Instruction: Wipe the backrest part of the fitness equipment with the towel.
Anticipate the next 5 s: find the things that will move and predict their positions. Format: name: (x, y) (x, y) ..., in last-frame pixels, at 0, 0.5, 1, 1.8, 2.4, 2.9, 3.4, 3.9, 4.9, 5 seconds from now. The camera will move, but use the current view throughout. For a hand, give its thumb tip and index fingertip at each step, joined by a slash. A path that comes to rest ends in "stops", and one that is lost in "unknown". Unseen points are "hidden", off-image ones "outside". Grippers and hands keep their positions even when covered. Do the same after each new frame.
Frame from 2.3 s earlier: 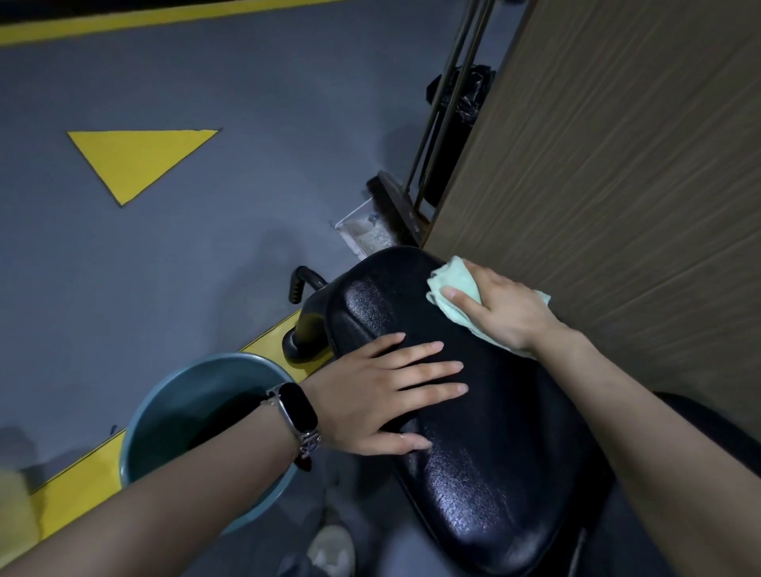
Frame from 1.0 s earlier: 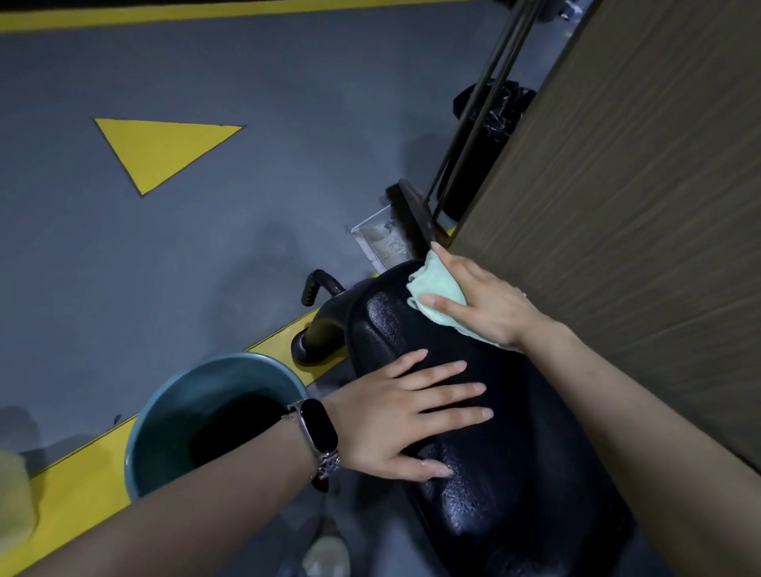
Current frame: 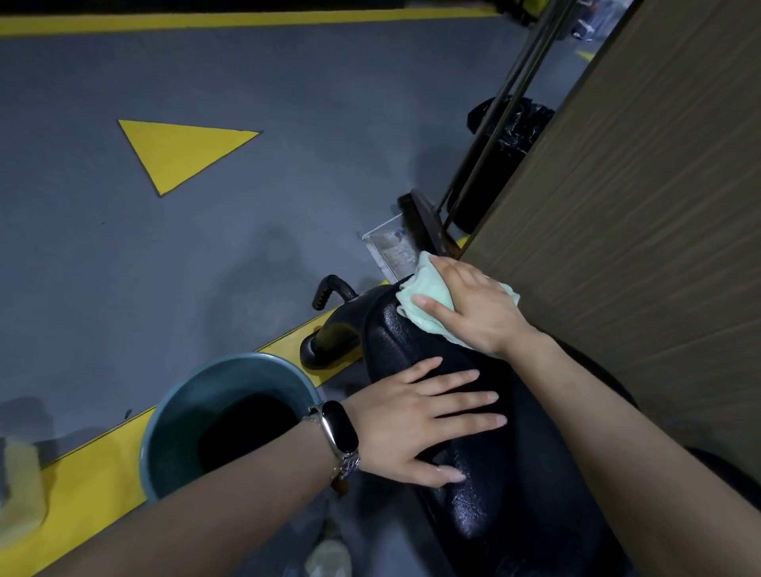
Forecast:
light green towel: (447, 300) (404, 296) (395, 308) (399, 306) (564, 384) (551, 530) (530, 564) (469, 496) (505, 534) (485, 507)
left hand: (462, 462)/(497, 401) (462, 462)/(499, 403) (460, 462)/(498, 403) (460, 463)/(498, 400) (449, 396)/(477, 346) (442, 365)/(475, 325) (442, 361)/(473, 325) (443, 363)/(472, 323) (439, 337)/(476, 309) (437, 338)/(474, 313)
right hand: (414, 297)/(430, 254) (364, 301)/(373, 252) (364, 327)/(355, 269) (366, 322)/(365, 261) (528, 397)/(533, 329) (484, 546)/(525, 462) outside/(505, 510) (425, 503)/(452, 437) (431, 556)/(484, 474) (419, 531)/(463, 450)

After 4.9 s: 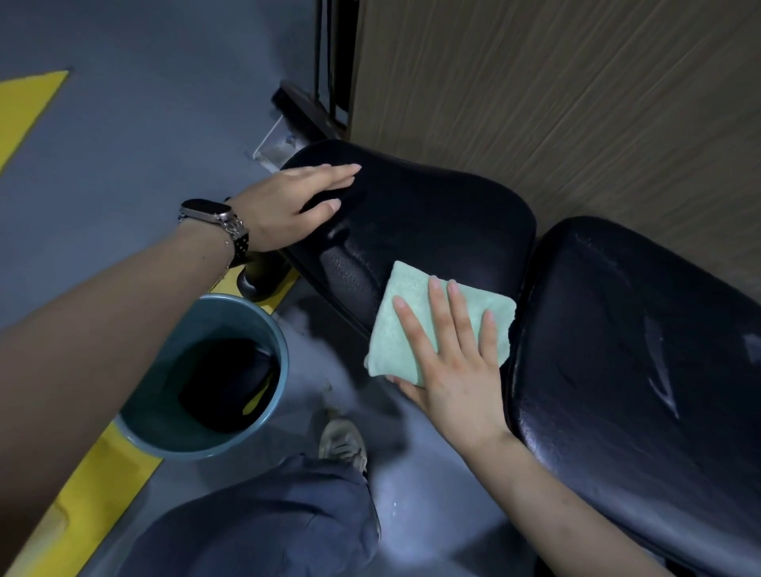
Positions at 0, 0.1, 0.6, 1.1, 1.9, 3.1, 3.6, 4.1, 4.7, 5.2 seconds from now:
light green towel: (440, 330) (419, 318) (403, 304) (413, 305) (386, 286) (380, 273) (376, 268) (332, 239) (354, 258) (343, 249)
left hand: (334, 197)/(358, 158) (333, 198)/(358, 163) (325, 205)/(355, 175) (318, 199)/(351, 173) (318, 189)/(352, 165) (317, 178)/(353, 158) (306, 173)/(337, 160) (294, 161)/(337, 153) (302, 164)/(334, 153) (301, 169)/(329, 155)
right hand: (393, 372)/(409, 293) (379, 360)/(387, 282) (371, 352)/(367, 274) (373, 353)/(376, 271) (340, 309)/(355, 246) (325, 300)/(356, 237) (319, 290)/(354, 229) (274, 252)/(305, 187) (301, 276)/(326, 210) (295, 278)/(311, 209)

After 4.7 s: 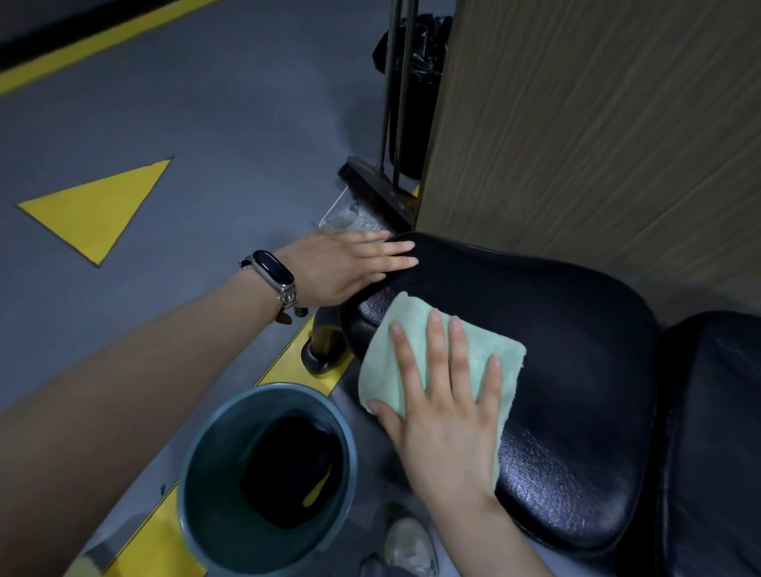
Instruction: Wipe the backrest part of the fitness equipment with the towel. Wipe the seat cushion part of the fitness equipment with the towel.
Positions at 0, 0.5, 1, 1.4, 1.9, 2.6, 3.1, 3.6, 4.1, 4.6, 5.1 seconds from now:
light green towel: (441, 375) (427, 361) (540, 447) (639, 516) outside outside outside outside outside outside outside
left hand: (384, 270)/(416, 253) (382, 273)/(409, 254) (486, 358)/(509, 325) (575, 421)/(603, 382) (662, 446)/(644, 394) (693, 490)/(694, 418) (681, 459)/(665, 379) (678, 457)/(654, 380) (680, 459)/(648, 374) (667, 451)/(645, 376) (682, 456)/(656, 376)
right hand: (382, 392)/(411, 321) (374, 393)/(394, 318) (478, 479)/(499, 389) (602, 535)/(586, 455) outside outside (722, 548)/(723, 480) outside/(736, 534) (726, 495)/(727, 416) (709, 356)/(725, 310) (732, 511)/(724, 430)

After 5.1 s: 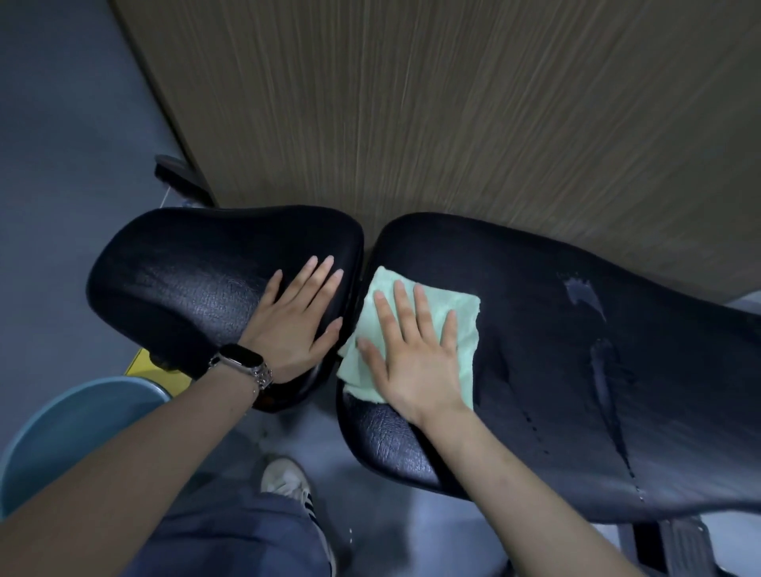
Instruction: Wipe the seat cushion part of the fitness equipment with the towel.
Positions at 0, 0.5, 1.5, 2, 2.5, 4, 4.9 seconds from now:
light green towel: (411, 340) (423, 384) (448, 290) (433, 422) (469, 361) (504, 422) (518, 307)
left hand: (340, 315)/(336, 268) (341, 315)/(336, 268) (340, 316)/(335, 270) (341, 316)/(337, 269) (341, 318)/(336, 267) (426, 332)/(418, 281) (457, 338)/(452, 294)
right hand: (363, 338)/(380, 291) (375, 385)/(384, 336) (406, 281)/(425, 244) (383, 416)/(400, 371) (424, 354)/(436, 316) (459, 406)/(470, 364) (479, 297)/(490, 260)

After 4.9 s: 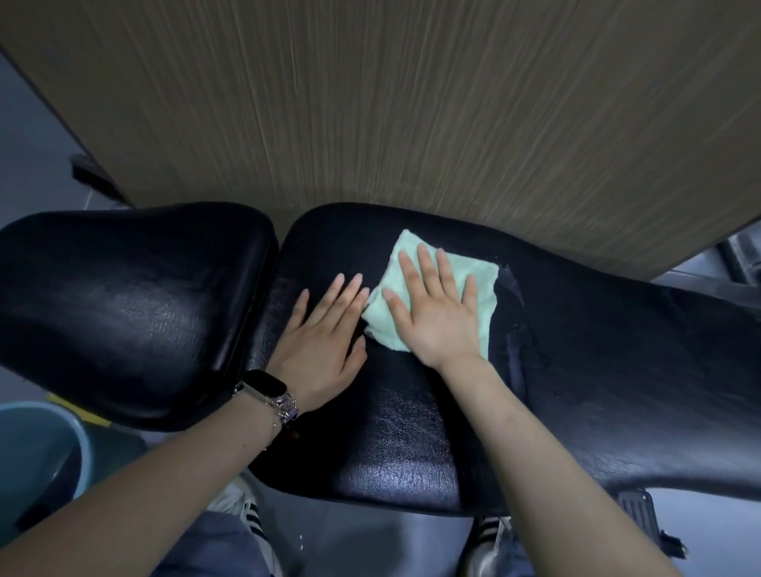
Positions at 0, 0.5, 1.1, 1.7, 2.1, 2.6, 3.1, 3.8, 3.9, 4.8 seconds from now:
light green towel: (432, 297) (435, 249) (447, 359) (466, 468) (472, 428) (479, 294) (481, 256) (508, 419) (513, 439) (535, 297)
left hand: (362, 335)/(363, 288) (362, 334)/(362, 288) (364, 337)/(366, 282) (367, 338)/(367, 287) (366, 338)/(364, 285) (403, 336)/(406, 289) (410, 336)/(412, 289) (416, 335)/(415, 283) (409, 332)/(415, 283) (472, 339)/(456, 294)
right hand: (389, 289)/(404, 249) (394, 239)/(411, 208) (398, 352)/(415, 304) (417, 462)/(433, 408) (422, 414)/(433, 365) (437, 288)/(448, 249) (443, 248)/(456, 215) (463, 406)/(470, 363) (467, 429)/(474, 380) (499, 285)/(510, 250)

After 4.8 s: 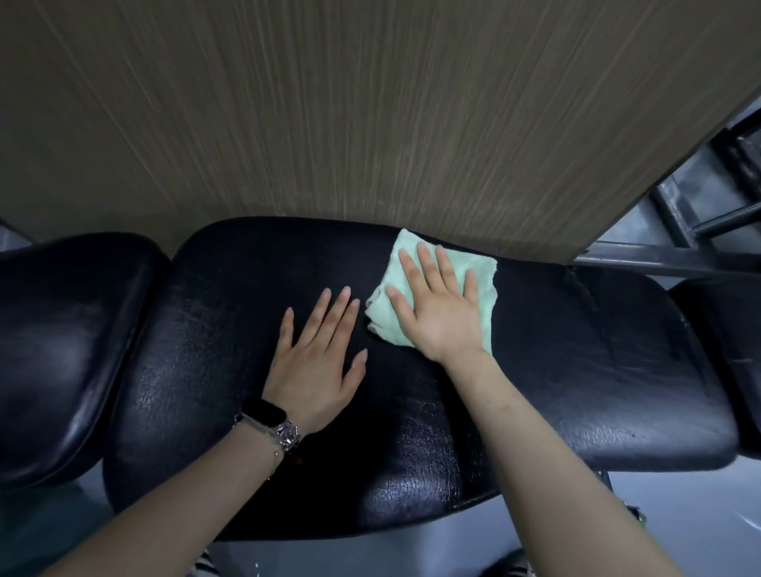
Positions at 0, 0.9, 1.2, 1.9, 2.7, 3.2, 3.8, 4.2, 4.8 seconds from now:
light green towel: (433, 294) (456, 375) (469, 439) (484, 382) (480, 292) (509, 392) (534, 451) (528, 357) (519, 290)
left hand: (363, 347)/(351, 301) (365, 347)/(354, 297) (361, 347)/(354, 296) (401, 345)/(382, 294) stops
right hand: (393, 286)/(405, 248) (409, 373)/(422, 320) (420, 432)/(432, 383) (438, 377)/(446, 327) (441, 283)/(456, 248) (463, 383)/(473, 337) (487, 444)/(489, 390) (489, 353)/(491, 303) (484, 285)/(490, 248)

